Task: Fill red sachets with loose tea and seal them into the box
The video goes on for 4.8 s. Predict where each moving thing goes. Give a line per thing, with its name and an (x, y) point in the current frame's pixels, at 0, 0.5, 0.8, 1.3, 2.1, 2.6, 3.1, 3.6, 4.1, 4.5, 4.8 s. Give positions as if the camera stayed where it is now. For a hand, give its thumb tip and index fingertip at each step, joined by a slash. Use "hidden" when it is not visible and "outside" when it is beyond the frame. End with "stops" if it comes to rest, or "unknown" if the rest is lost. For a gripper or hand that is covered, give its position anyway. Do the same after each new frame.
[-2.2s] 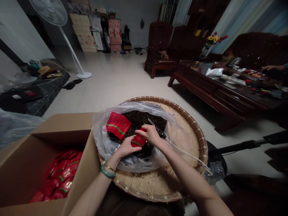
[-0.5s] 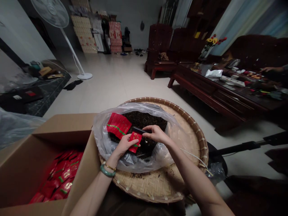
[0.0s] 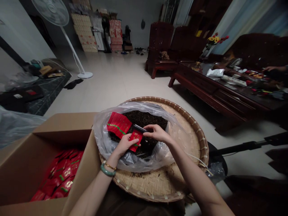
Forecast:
red tea sachet: (135, 141) (135, 139) (137, 137) (136, 141) (137, 143) (140, 148) (70, 154) hidden hidden hidden hidden
red tea sachet: hidden hidden hidden hidden hidden hidden hidden (126, 124) (138, 132) stops
black corded heat sealer: (143, 130) (143, 130) (149, 124) (156, 130) stops
left hand: (139, 139)/(138, 137) (140, 139)/(138, 137) (140, 139)/(139, 137) (140, 141)/(139, 138) (136, 136)/(137, 132) (138, 134)/(139, 135) (131, 132)/(133, 131) (127, 133)/(127, 128) (138, 135)/(135, 133) (139, 138)/(137, 136) (137, 136)/(134, 133)
right hand: (143, 134)/(142, 130) (143, 135)/(142, 131) (147, 129)/(147, 125) (137, 128)/(138, 130) (140, 139)/(140, 140) (144, 140)/(144, 141) (120, 129)/(118, 121) (146, 135)/(145, 132) (145, 132)/(145, 120) (144, 131)/(143, 130) (144, 129)/(144, 130)

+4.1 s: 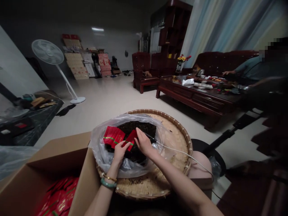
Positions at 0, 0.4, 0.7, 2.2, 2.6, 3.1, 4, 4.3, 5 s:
red tea sachet: (131, 139) (131, 142) (131, 140) (132, 144) (133, 143) (121, 142) (121, 142) (121, 142) (127, 143)
handful of loose tea: hidden hidden hidden hidden hidden hidden (132, 149) (133, 142) (130, 134)
left hand: (131, 143)/(129, 142) (132, 144)/(131, 144) (130, 143)/(129, 142) (123, 139)/(127, 138) (132, 147)/(132, 138) (124, 142)/(120, 136) (123, 143)/(119, 138) (123, 143)/(120, 137) (127, 146)/(126, 138)
right hand: (136, 138)/(135, 128) (135, 137)/(135, 137) (135, 135)/(136, 137) (135, 135)/(130, 143) (134, 133)/(127, 142) (136, 158)/(129, 144) (134, 151)/(128, 148) (133, 142)/(131, 138) (134, 135)/(127, 133)

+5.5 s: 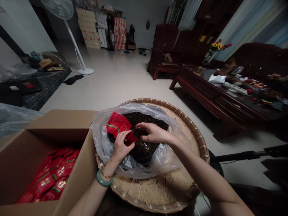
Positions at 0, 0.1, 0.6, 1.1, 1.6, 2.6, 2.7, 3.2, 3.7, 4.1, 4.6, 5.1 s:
red tea sachet: (131, 137) (131, 137) (137, 140) (137, 140) (135, 139) (131, 139) (131, 139) (130, 138) (130, 140) (135, 139) (136, 141) (136, 148)
left hand: (133, 141)/(132, 131) (132, 141)/(132, 131) (135, 143)/(133, 131) (135, 145)/(135, 133) (135, 144)/(135, 133) (135, 141)/(131, 133) (135, 141)/(131, 132) (135, 142)/(132, 133) (136, 143)/(133, 134) (136, 142)/(134, 138) (139, 149)/(137, 140) (139, 148)/(139, 142)
right hand: (143, 138)/(135, 128) (142, 138)/(134, 127) (148, 134)/(141, 130) (141, 139)/(141, 130) (139, 135)/(138, 127) (144, 136)/(142, 133) (141, 135)/(139, 130) (136, 140)/(132, 134) (136, 145)/(136, 134) (142, 133)/(140, 131) (141, 137)/(143, 139) (140, 140)/(143, 143)

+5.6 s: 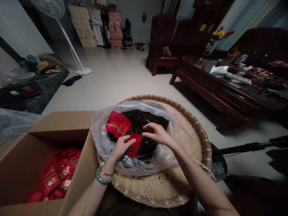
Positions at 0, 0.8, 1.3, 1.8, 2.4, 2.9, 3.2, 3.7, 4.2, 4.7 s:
red tea sachet: (134, 145) (132, 145) (130, 143) (131, 146) (134, 142) (135, 141) (135, 140) (135, 139) (136, 136) (136, 139)
black corded heat sealer: (149, 122) (149, 122) (153, 126) (138, 136) (141, 132) (143, 130) (143, 129) (143, 130) (148, 124) (157, 131)
left hand: (136, 140)/(137, 139) (138, 144)/(137, 141) (136, 140)/(135, 138) (138, 144)/(137, 141) (139, 146)/(137, 141) stops
right hand: (142, 135)/(143, 132) (136, 133)/(136, 133) (152, 131)/(153, 123) (142, 143)/(138, 136) (145, 137)/(141, 133) (145, 135)/(143, 132) (146, 134)/(143, 131) (147, 134)/(145, 131) (150, 129)/(149, 125) (139, 126)/(140, 132)

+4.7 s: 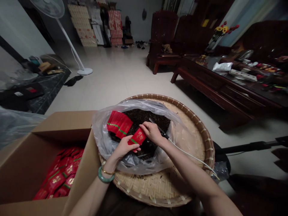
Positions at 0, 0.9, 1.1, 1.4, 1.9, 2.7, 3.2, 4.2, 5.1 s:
red tea sachet: (137, 138) (78, 133) hidden hidden hidden hidden hidden hidden hidden
red tea sachet: hidden (124, 129) (124, 129) (122, 131) (125, 129) (135, 133) (136, 135) (136, 137) (136, 138)
left hand: (141, 145)/(139, 141) (141, 145)/(138, 135) (141, 145)/(139, 138) (141, 144)/(138, 142) (137, 137)/(134, 134) (136, 136)/(136, 136) (136, 136)/(136, 133) (131, 132)/(136, 132) (138, 142)/(136, 130)
right hand: (140, 126)/(142, 131) (130, 120)/(127, 118) (129, 130)/(130, 120) (127, 127)/(128, 122) (136, 120)/(136, 120) (142, 128)/(140, 121) (143, 129)/(143, 130) (138, 138)/(133, 137) (140, 134)/(139, 139)

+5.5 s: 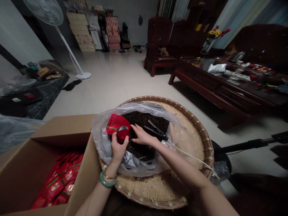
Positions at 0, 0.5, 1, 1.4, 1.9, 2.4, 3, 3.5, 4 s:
red tea sachet: (122, 134) (121, 134) (121, 134) (121, 135) (122, 135) (128, 136) (133, 138) stops
handful of loose tea: hidden hidden (134, 137) (140, 133) (140, 135) (145, 133) (144, 130) (137, 132) hidden
left hand: (128, 136)/(122, 131) (126, 135)/(121, 132) (126, 135)/(121, 133) (127, 135)/(121, 132) (128, 136)/(122, 132) (132, 138)/(124, 130) (135, 142)/(133, 132) stops
right hand: (132, 140)/(130, 126) (129, 139)/(130, 132) (133, 139)/(131, 133) (138, 133)/(137, 129) (144, 126)/(138, 128) (147, 127)/(141, 127) (141, 123)/(136, 127) (135, 126)/(132, 130) (136, 134)/(132, 130)

